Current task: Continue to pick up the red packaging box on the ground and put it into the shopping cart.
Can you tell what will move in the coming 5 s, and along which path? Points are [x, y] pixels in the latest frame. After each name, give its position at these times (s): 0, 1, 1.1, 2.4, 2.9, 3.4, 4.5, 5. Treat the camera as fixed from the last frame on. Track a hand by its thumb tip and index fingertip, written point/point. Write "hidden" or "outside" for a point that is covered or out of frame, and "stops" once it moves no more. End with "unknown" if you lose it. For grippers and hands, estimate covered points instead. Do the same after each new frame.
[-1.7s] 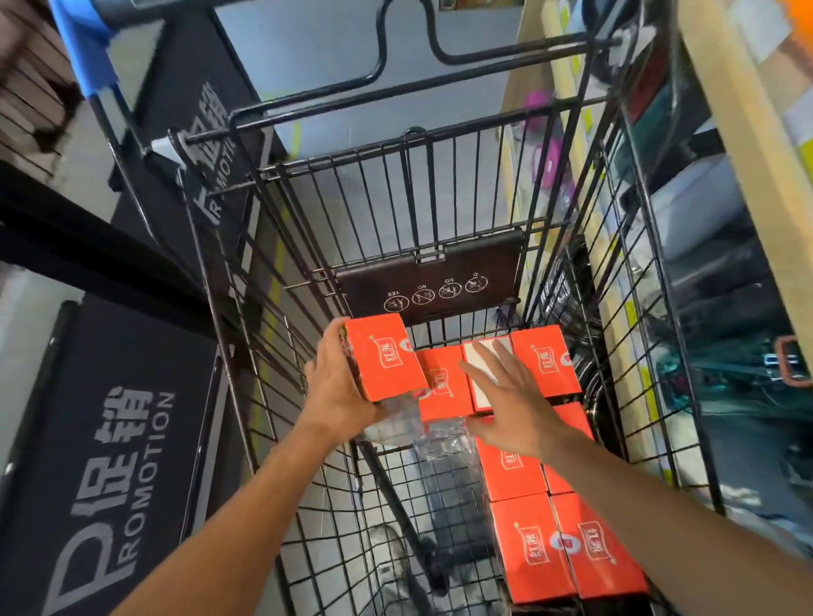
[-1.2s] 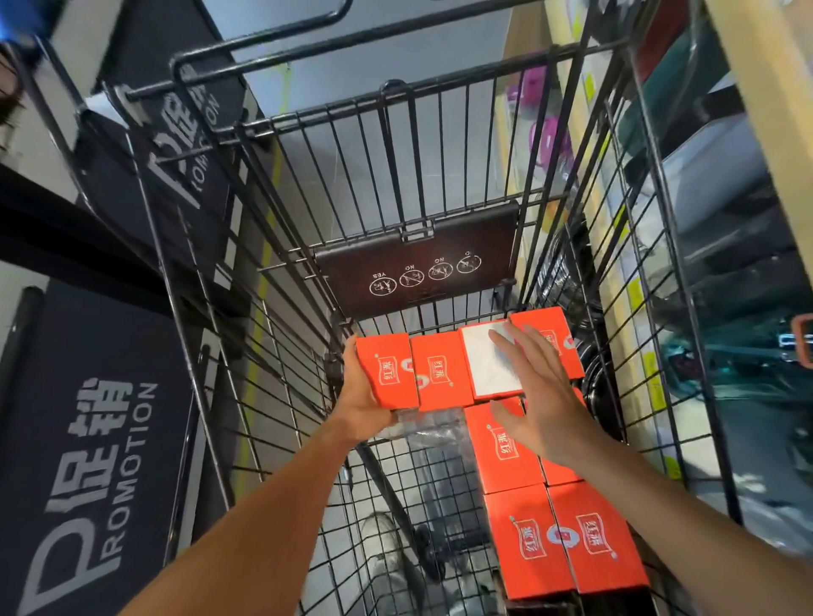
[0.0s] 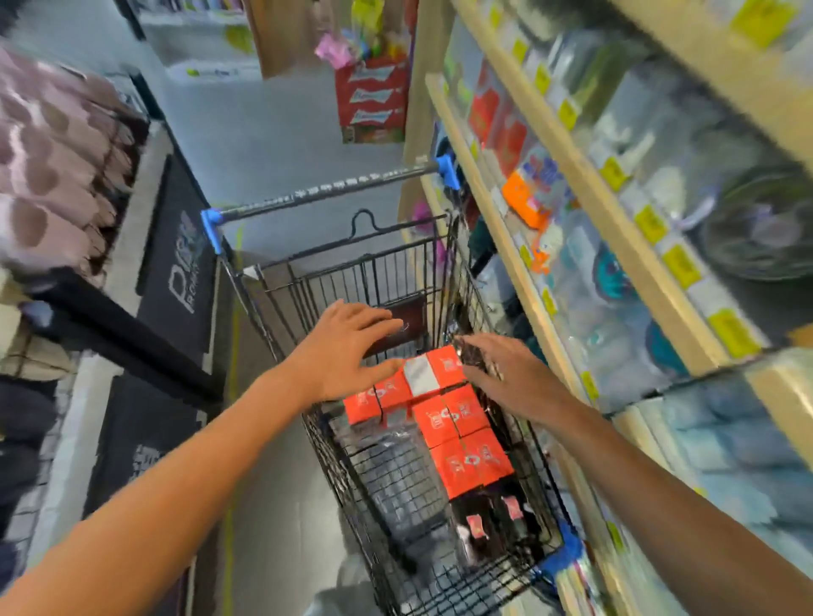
left hand: [401, 365]/[395, 326] outside outside unknown
right hand: [463, 367]/[464, 335] outside outside unknown

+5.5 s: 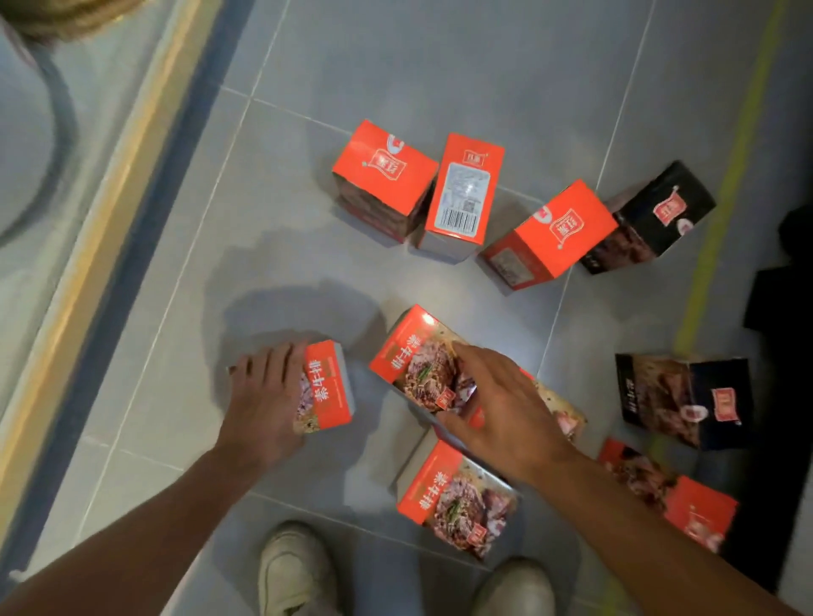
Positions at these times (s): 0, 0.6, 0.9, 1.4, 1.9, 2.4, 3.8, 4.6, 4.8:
red packaging box with white end: [315, 387] [265, 370] [265, 382] hidden hidden hidden hidden hidden hidden
left hand: [287, 456]/[292, 359] [275, 426]/[232, 334] [273, 446]/[228, 342] unknown
right hand: [437, 411]/[454, 347] [387, 404]/[445, 315] [386, 406]/[447, 321] unknown

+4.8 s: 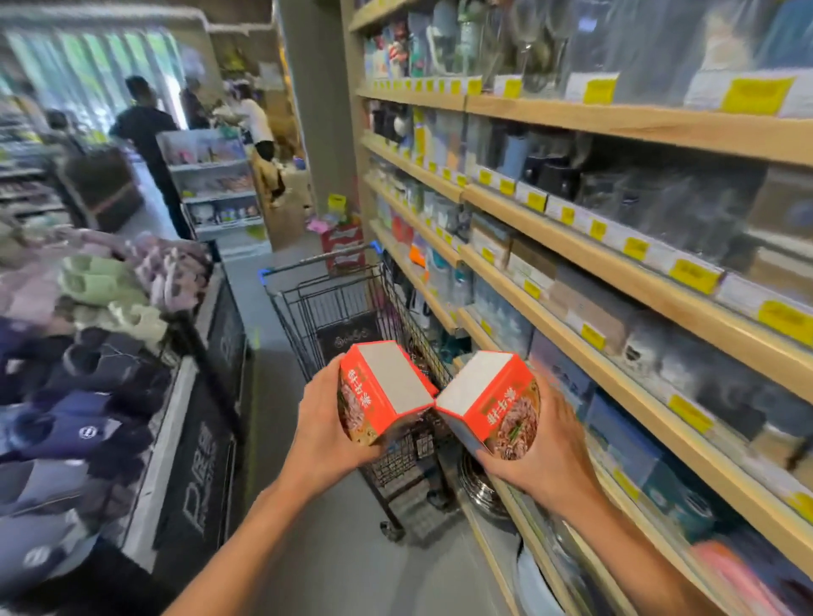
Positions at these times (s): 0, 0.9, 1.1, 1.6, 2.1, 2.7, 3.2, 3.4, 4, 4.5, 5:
red packaging box with white end: [381, 394] [315, 305] [315, 300] [331, 301] [340, 310] [342, 318] [344, 313] [351, 317] [377, 339] stops
red packaging box with white end: [493, 405] [381, 302] [381, 299] [383, 305] [378, 320] [399, 335] stops
left hand: [397, 442]/[356, 353] [329, 327]/[296, 287] [329, 318]/[296, 285] [344, 310]/[314, 294] [350, 318]/[328, 303] [351, 330]/[332, 311] [353, 326]/[334, 304] [363, 326]/[344, 309] [384, 347]/[367, 332] [370, 317]/[351, 314] [353, 268]/[349, 272]
right hand: [472, 454]/[534, 365] [374, 323]/[403, 283] [374, 317]/[401, 280] [380, 321]/[393, 292] [382, 332]/[377, 315] [386, 349]/[381, 342] [374, 332]/[370, 320] [387, 321]/[386, 308] [400, 317]/[399, 303] [390, 308]/[391, 296] [381, 283]/[382, 275]

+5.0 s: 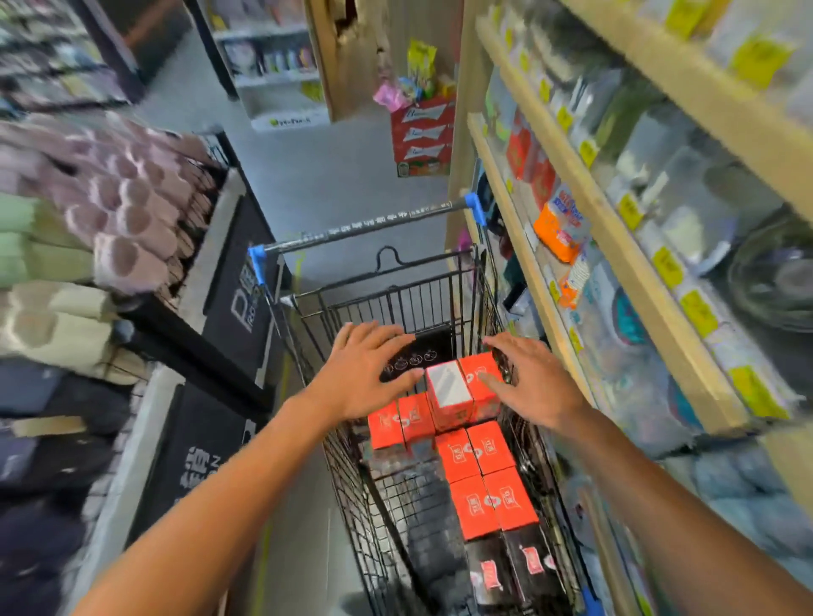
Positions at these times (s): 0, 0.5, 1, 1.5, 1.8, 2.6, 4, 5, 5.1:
left hand: [421, 370]/[412, 334] [428, 418]/[443, 359] outside/[631, 585] unknown
right hand: [482, 374]/[487, 338] [496, 431]/[527, 377] outside unknown

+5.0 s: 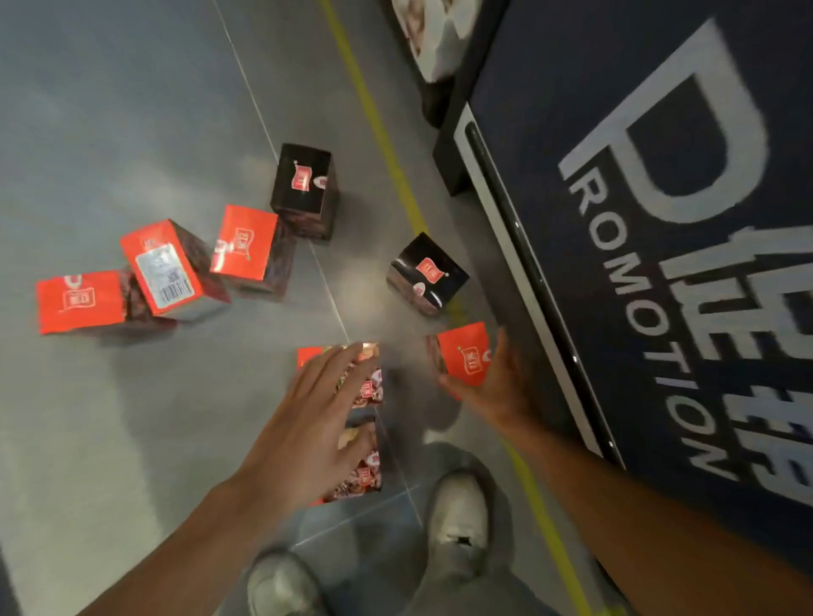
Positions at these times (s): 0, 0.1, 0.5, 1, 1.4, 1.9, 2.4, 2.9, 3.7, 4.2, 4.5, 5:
red packaging box: [462, 354] [461, 352] [463, 362] [446, 366] [449, 360] hidden hidden hidden hidden hidden hidden hidden
red packaging box: [343, 373] [343, 373] [343, 373] [342, 375] [323, 355] hidden hidden hidden hidden hidden hidden hidden
left hand: [370, 428]/[374, 367] [360, 426]/[361, 368] [332, 432]/[327, 372] [363, 407]/[350, 332] [337, 410]/[282, 320] unknown
right hand: [434, 379]/[502, 333] [424, 377]/[498, 329] [437, 396]/[484, 351] [436, 411]/[471, 341] [439, 412]/[477, 334] unknown

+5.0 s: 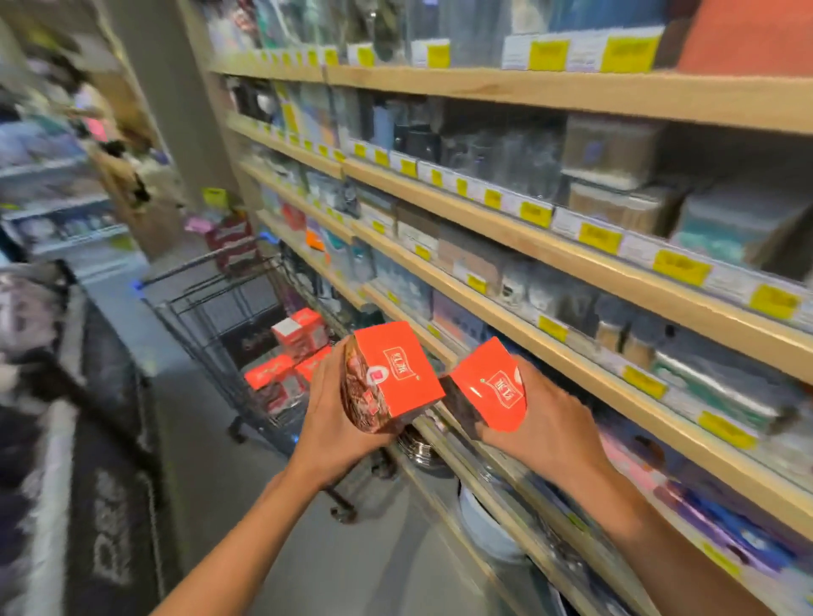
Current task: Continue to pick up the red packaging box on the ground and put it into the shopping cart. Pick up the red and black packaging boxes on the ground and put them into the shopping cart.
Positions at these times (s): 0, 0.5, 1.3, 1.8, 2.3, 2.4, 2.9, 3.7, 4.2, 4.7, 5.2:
red packaging box: [486, 387] [354, 342] [303, 303] [307, 304] [304, 314] [305, 317] [310, 324] [318, 332] stops
red packaging box: [390, 376] [261, 348] [228, 304] [256, 309] [270, 344] [275, 353] [288, 374] [290, 381] stops
left hand: [403, 425]/[354, 334] [293, 374]/[236, 318] [247, 322]/[208, 299] [274, 318]/[249, 302] [284, 352]/[260, 341] [285, 367]/[261, 347] [297, 371]/[290, 373] [285, 360]/[271, 351] [270, 331]/[263, 315] [246, 260]/[244, 262] [246, 233]/[259, 235]
right hand: [472, 428]/[506, 357] [348, 371]/[364, 314] [292, 315]/[309, 288] [298, 310]/[312, 292] [294, 318]/[308, 304] [294, 320]/[310, 306] [299, 329]/[312, 312] [305, 337]/[326, 321] [293, 313]/[303, 299] [280, 263]/[285, 255] [277, 233]/[297, 236]

